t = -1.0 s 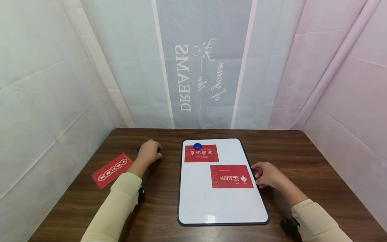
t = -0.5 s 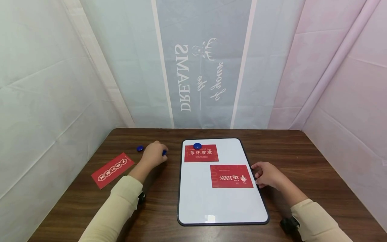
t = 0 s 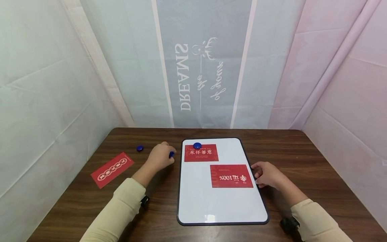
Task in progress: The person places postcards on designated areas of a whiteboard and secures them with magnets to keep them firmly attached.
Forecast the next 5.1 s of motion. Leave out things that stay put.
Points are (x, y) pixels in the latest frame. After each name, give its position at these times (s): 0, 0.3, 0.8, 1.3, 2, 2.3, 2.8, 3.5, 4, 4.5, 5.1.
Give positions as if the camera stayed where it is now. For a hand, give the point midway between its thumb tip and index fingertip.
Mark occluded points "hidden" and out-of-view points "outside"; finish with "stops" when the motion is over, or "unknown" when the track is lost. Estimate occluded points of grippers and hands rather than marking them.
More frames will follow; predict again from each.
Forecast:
round blue magnet: (171, 155) (176, 156) (185, 158) (198, 162) (211, 163) (218, 166) (226, 164) stops
left hand: (175, 156) (180, 157) (191, 160) (204, 166) (217, 169) (223, 171) (231, 171) (235, 170) (234, 170) (230, 168) (219, 167)

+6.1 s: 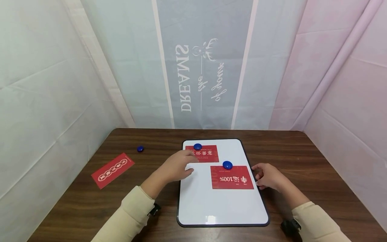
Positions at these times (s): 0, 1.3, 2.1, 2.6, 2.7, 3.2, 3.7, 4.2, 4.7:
left hand: (199, 169) (165, 162) (144, 161) (130, 162) (127, 162) (116, 165) (113, 169) stops

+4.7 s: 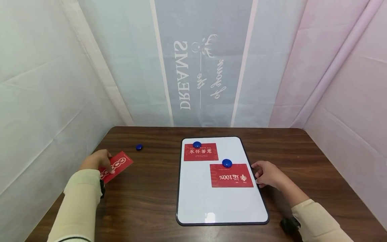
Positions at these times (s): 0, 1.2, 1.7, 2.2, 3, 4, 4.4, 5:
red postcard with a chain of circled characters: (112, 168) (122, 167) (137, 160) (149, 155) (165, 157) (186, 177) (191, 185) (195, 190)
left hand: (111, 166) (120, 162) (136, 152) (145, 146) (160, 151) (179, 171) (187, 180) (191, 187)

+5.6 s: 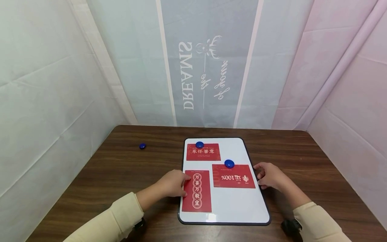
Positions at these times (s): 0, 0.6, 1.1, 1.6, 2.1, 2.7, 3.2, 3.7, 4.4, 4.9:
small round dark blue magnet: (143, 146) (143, 146) (143, 146) (143, 146) (143, 146) (143, 146) hidden hidden (144, 149) (149, 152)
left hand: (192, 190) (192, 186) (176, 172) (158, 160) (148, 150) (146, 146) (147, 147) (145, 149) (146, 150) (152, 154)

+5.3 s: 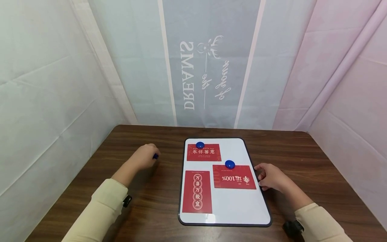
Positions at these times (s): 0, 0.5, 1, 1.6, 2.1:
small round dark blue magnet: (155, 156) (167, 160) (181, 163) (196, 167) (200, 170)
left hand: (159, 158) (172, 163) (186, 166) (202, 173) (204, 176)

